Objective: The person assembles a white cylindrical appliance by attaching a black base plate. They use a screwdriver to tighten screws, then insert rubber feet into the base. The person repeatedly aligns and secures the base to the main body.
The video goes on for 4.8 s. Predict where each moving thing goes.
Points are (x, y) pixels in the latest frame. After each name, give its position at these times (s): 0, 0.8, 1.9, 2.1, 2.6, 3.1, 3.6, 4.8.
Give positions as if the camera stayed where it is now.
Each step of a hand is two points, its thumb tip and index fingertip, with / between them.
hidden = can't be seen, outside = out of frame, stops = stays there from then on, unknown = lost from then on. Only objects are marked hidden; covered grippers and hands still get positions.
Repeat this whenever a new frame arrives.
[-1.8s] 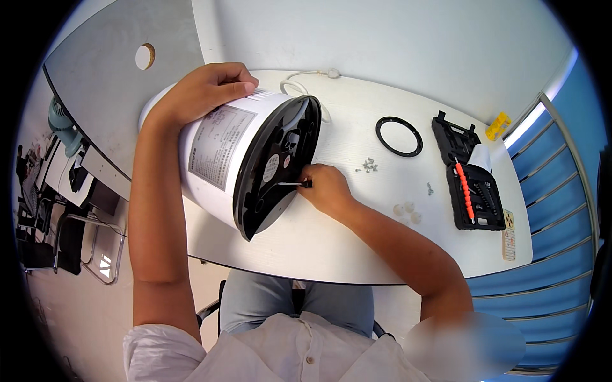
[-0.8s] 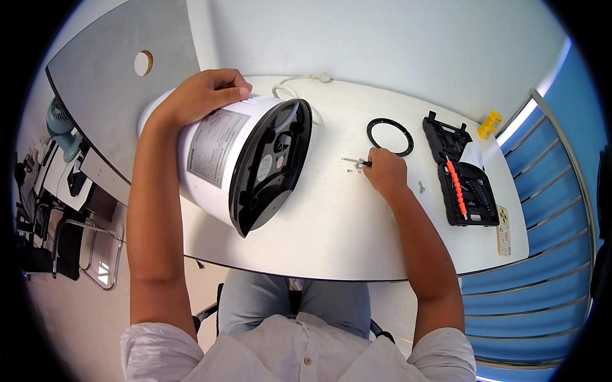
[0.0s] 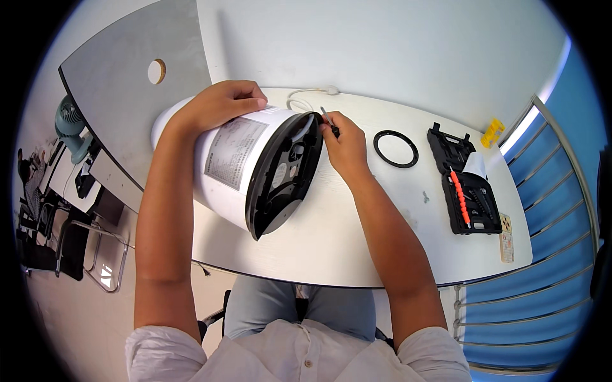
white cylindrical appliance body: (220, 153) (216, 158) (217, 158) (217, 158) (227, 152) (226, 148) (224, 149) (242, 140)
black base plate: (285, 172) (284, 175) (287, 176) (287, 177) (296, 169) (295, 152) (302, 163) (313, 155)
small black-handled screwdriver: (332, 125) (336, 130) (338, 131) (338, 133) (352, 139) (288, 183) (320, 186) (359, 141)
left hand: (262, 104)/(259, 108) (260, 107)/(258, 107) (265, 109)/(260, 112) (266, 110)/(262, 112) (280, 99)/(271, 106) (276, 98)/(268, 105) (276, 100)/(268, 106) (294, 92)/(282, 96)
right hand: (321, 127)/(323, 122) (322, 128)/(320, 125) (322, 124)/(321, 124) (323, 125)/(322, 123) (336, 123)/(335, 118) (265, 182)/(287, 195) (291, 177)/(310, 192) (327, 139)/(341, 161)

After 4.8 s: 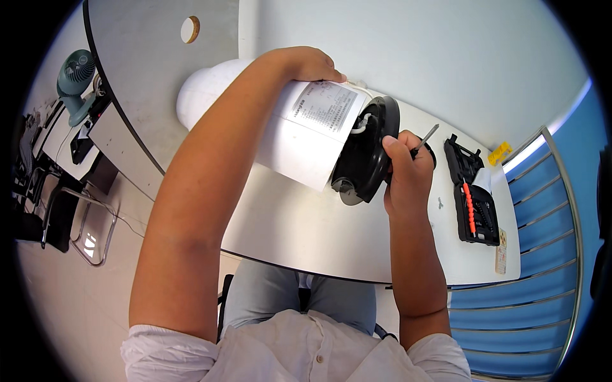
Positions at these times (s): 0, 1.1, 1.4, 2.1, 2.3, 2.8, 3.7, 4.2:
white cylindrical appliance body: (277, 119) (273, 125) (267, 124) (270, 113) (271, 113) (311, 125) (279, 106) (277, 111)
black base plate: (371, 151) (371, 160) (373, 160) (383, 152) (387, 153) (373, 149) (366, 130) (363, 144)
small black-handled screwdriver: (419, 146) (402, 184) (390, 190) (371, 184) (373, 184) (386, 160) (413, 87) (416, 97)
left hand: (344, 81)/(325, 82) (336, 79)/(322, 83) (328, 77)/(317, 84) (329, 74)/(315, 82) (328, 77)/(315, 83) (300, 40)/(302, 36) (256, 64)/(251, 51) (249, 65)/(251, 52)
right hand: (388, 138)/(398, 161) (367, 169)/(381, 188) (361, 173)/(376, 194) (356, 179)/(367, 189) (362, 176)/(371, 189) (364, 152)/(366, 167) (395, 85)/(396, 101) (395, 100)/(397, 116)

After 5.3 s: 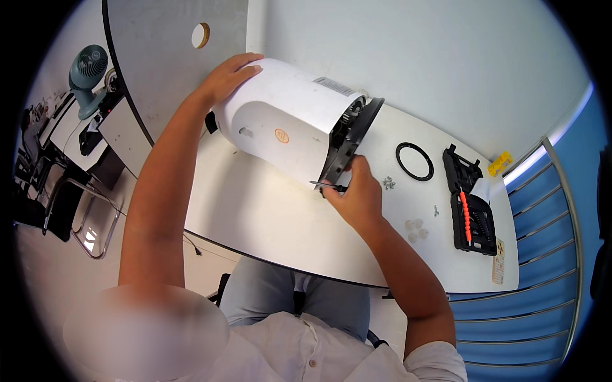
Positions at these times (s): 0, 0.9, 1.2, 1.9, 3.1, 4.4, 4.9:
white cylindrical appliance body: (282, 115) (295, 115) (294, 116) (256, 111) (239, 110) (284, 110) (289, 121)
black base plate: (351, 145) (379, 138) (377, 136) (347, 130) (353, 122) (387, 131) (394, 117)
small black-handled screwdriver: (333, 187) hidden hidden (346, 213) (338, 192) (386, 158) hidden
left hand: (256, 69)/(260, 58) (266, 66)/(264, 62) (256, 66)/(260, 61) (213, 83)/(223, 70) (210, 78)/(221, 68) (215, 126)/(205, 122) (230, 153)/(208, 131)
right hand: (324, 184)/(346, 159) (369, 166)/(380, 152) (360, 172)/(381, 156) (328, 191)/(350, 167) (328, 179)/(354, 151) (367, 164)/(380, 144) (382, 139)/(387, 128)

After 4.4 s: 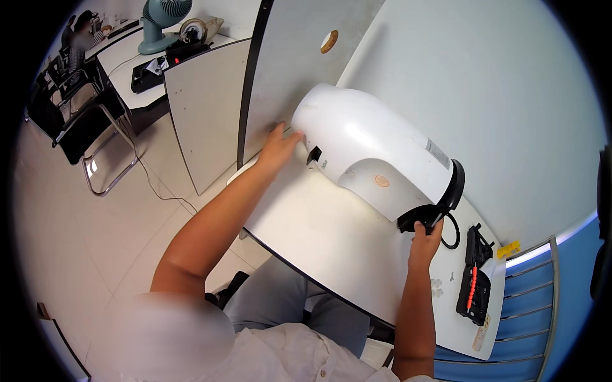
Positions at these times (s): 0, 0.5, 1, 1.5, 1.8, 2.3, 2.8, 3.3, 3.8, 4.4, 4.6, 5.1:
white cylindrical appliance body: (371, 148) (375, 162) (407, 158) (431, 211) (432, 205) (407, 164) (395, 166) (389, 166) (425, 187) (391, 178) (371, 178) (350, 187)
black base plate: (444, 201) (452, 190) (463, 198) (456, 199) (452, 200) (445, 202) (448, 200) (447, 198) (491, 208) (478, 183) (467, 169) (444, 156)
small black-handled screwdriver: (435, 223) hidden hidden hidden hidden (435, 223) (433, 224) (433, 225) (452, 228) (449, 199) (428, 190) (419, 197)
left hand: (299, 133)/(285, 122) (318, 171)/(300, 138) (416, 219)/(425, 177) (446, 299)/(466, 279) (447, 290)/(472, 266) (431, 235)/(426, 201) (403, 217)/(387, 201) (395, 217)/(373, 195) (387, 222)/(366, 201) (315, 210)/(315, 198) (289, 217)/(285, 202) (288, 235)/(276, 225)
right hand: (419, 221)/(433, 209) (436, 205)/(442, 196) (432, 209)/(439, 200) (409, 231)/(413, 224) (414, 220)/(417, 215) (430, 214)/(432, 212) (429, 214)/(430, 212) (429, 215)/(432, 210) (449, 219)/(464, 213) (435, 185)/(440, 156) (413, 176)/(413, 152) (402, 181)/(395, 162)

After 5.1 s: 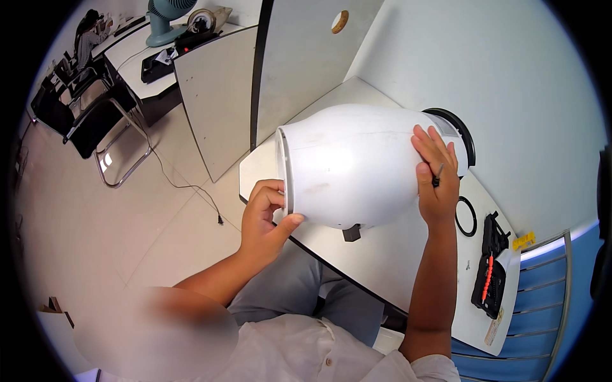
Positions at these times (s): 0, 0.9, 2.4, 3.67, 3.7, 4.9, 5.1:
white cylindrical appliance body: (365, 165) (356, 165) (358, 165) (362, 146) (360, 145) (386, 138) (402, 146)
black base plate: (462, 134) (452, 126) (453, 126) (466, 153) (466, 153) (443, 180) (443, 183)
small black-handled screwdriver: (437, 178) (441, 176) (440, 176) (394, 150) (391, 147) (435, 228) (430, 230)
left hand: (301, 215)/(289, 206) (304, 215)/(288, 206) (293, 174)/(308, 180) (297, 148)/(279, 132) (295, 145)/(277, 129) (298, 81)/(293, 75) (370, 73)/(366, 49)
right hand: (419, 160)/(412, 141) (425, 159)/(414, 140) (426, 159)/(416, 139) (392, 144)/(399, 124) (391, 143)/(398, 123) (425, 217)/(438, 196) (420, 219)/(436, 197)

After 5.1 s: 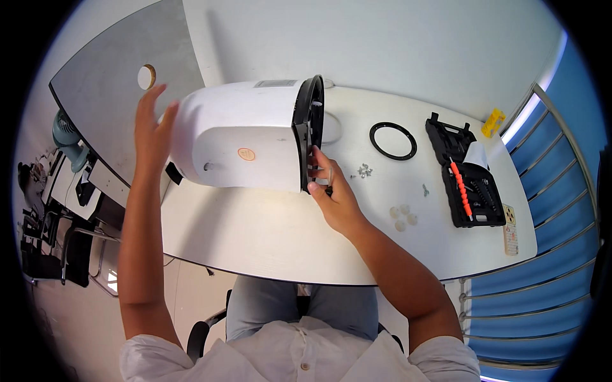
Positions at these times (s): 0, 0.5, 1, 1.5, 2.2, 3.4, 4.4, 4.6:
white cylindrical appliance body: (237, 134) (239, 138) (241, 134) (243, 132) (229, 130) (223, 139) (191, 121) (204, 133)
black base plate: (310, 132) (304, 134) (318, 129) (312, 125) (298, 120) (285, 127) (262, 176) (254, 195)
small black-handled screwdriver: (330, 186) (315, 193) (336, 176) (317, 175) (311, 151) (277, 183) (312, 152) (315, 155)
left hand: (172, 102)/(163, 86) (274, 80)/(268, 84) (287, 71)/(273, 82) (288, 69)/(273, 81) (265, 65)/(253, 81) (253, 73)/(244, 86) (236, 195)/(247, 127) (220, 225)/(215, 152)
right hand: (308, 184)/(315, 150) (301, 192)/(313, 153) (320, 173)/(324, 142) (306, 170)/(315, 141) (298, 154)/(301, 133) (280, 191)/(289, 154) (300, 154)/(295, 157) (297, 157)/(297, 164)

